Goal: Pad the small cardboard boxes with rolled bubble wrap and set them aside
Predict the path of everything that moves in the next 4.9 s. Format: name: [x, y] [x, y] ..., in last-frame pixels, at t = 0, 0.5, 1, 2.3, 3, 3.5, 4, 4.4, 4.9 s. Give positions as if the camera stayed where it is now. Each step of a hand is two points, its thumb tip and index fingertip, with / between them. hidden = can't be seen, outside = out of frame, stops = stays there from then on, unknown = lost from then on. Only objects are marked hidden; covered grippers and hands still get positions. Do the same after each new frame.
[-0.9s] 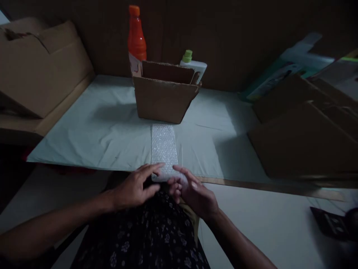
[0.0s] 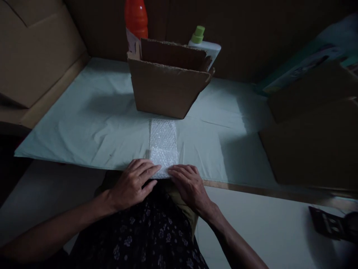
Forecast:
small cardboard box with red packet: [167, 81] [167, 81] [167, 81] [167, 81] [167, 81] [175, 83] [174, 85] [176, 85] [194, 86]
bubble wrap strip: [163, 149] [161, 146] [163, 144] [172, 154] [168, 151] [216, 40] [200, 66] [191, 79] [191, 79]
left hand: [155, 178]/[163, 167] [153, 161]/[155, 152] [154, 150]/[155, 142] [166, 158]/[169, 151] [159, 158]/[167, 152] [138, 79]/[148, 74] [137, 84]/[147, 79] [139, 97]/[132, 75] [153, 109]/[151, 85]
right hand: [173, 176]/[165, 173] [170, 169]/[165, 163] [169, 164]/[166, 155] [175, 160]/[180, 137] [175, 153]/[173, 145] [222, 34]/[228, 26] [187, 80]/[187, 85] [209, 93]/[211, 86] [203, 106]/[209, 105]

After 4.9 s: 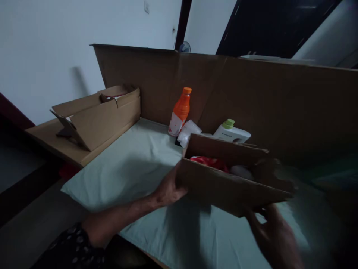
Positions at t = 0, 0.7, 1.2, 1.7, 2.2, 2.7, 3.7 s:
small cardboard box with red packet: [229, 178] [141, 146] [140, 119] [137, 117] stops
left hand: [186, 186]/[187, 163] [123, 171]/[127, 165] [130, 144]/[127, 135] [133, 151]/[132, 140] [132, 152]/[134, 145] [82, 126]/[55, 109] [94, 125]/[62, 111]
right hand: [239, 201]/[246, 199] [150, 181]/[155, 165] [140, 138]/[146, 131] [140, 139]/[144, 131] [155, 181]/[153, 173] [164, 192]/[162, 184] [164, 192]/[162, 184]

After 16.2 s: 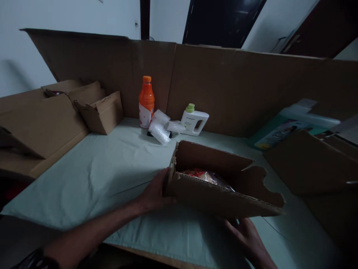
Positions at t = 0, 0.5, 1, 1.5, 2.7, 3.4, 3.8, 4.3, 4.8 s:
small cardboard box with clear snack bag: [221, 183] [204, 147] [208, 148] [208, 147] [188, 140] stops
bubble wrap strip with ragged end: [176, 127] [176, 127] [176, 127] [178, 116] [121, 193] [144, 227] [157, 220] [161, 202] [163, 202]
right hand: [220, 215]/[221, 211] [205, 171]/[210, 171] [204, 172]/[210, 174] [205, 172]/[209, 173] [196, 164]/[199, 162] [159, 174]/[155, 167] [184, 216]/[175, 198] [171, 223]/[170, 212] [173, 237]/[172, 218]

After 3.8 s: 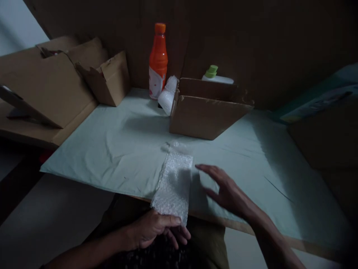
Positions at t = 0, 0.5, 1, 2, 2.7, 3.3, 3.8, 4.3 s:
bubble wrap strip with ragged end: [174, 183] [177, 169] [179, 169] [180, 182] [172, 180] [187, 180] [256, 120] hidden
left hand: [183, 219]/[188, 235] [171, 202]/[178, 197] [168, 190]/[179, 187] [172, 178]/[179, 175] [175, 184]/[172, 174] [186, 171]/[179, 169] [185, 112]/[190, 110] [183, 118]/[190, 114]
right hand: [201, 181]/[192, 166] [187, 186]/[186, 177] [190, 196]/[190, 181] [193, 191]/[187, 184] [187, 188]/[181, 182] [198, 183]/[191, 181] [263, 124]/[258, 121] unknown

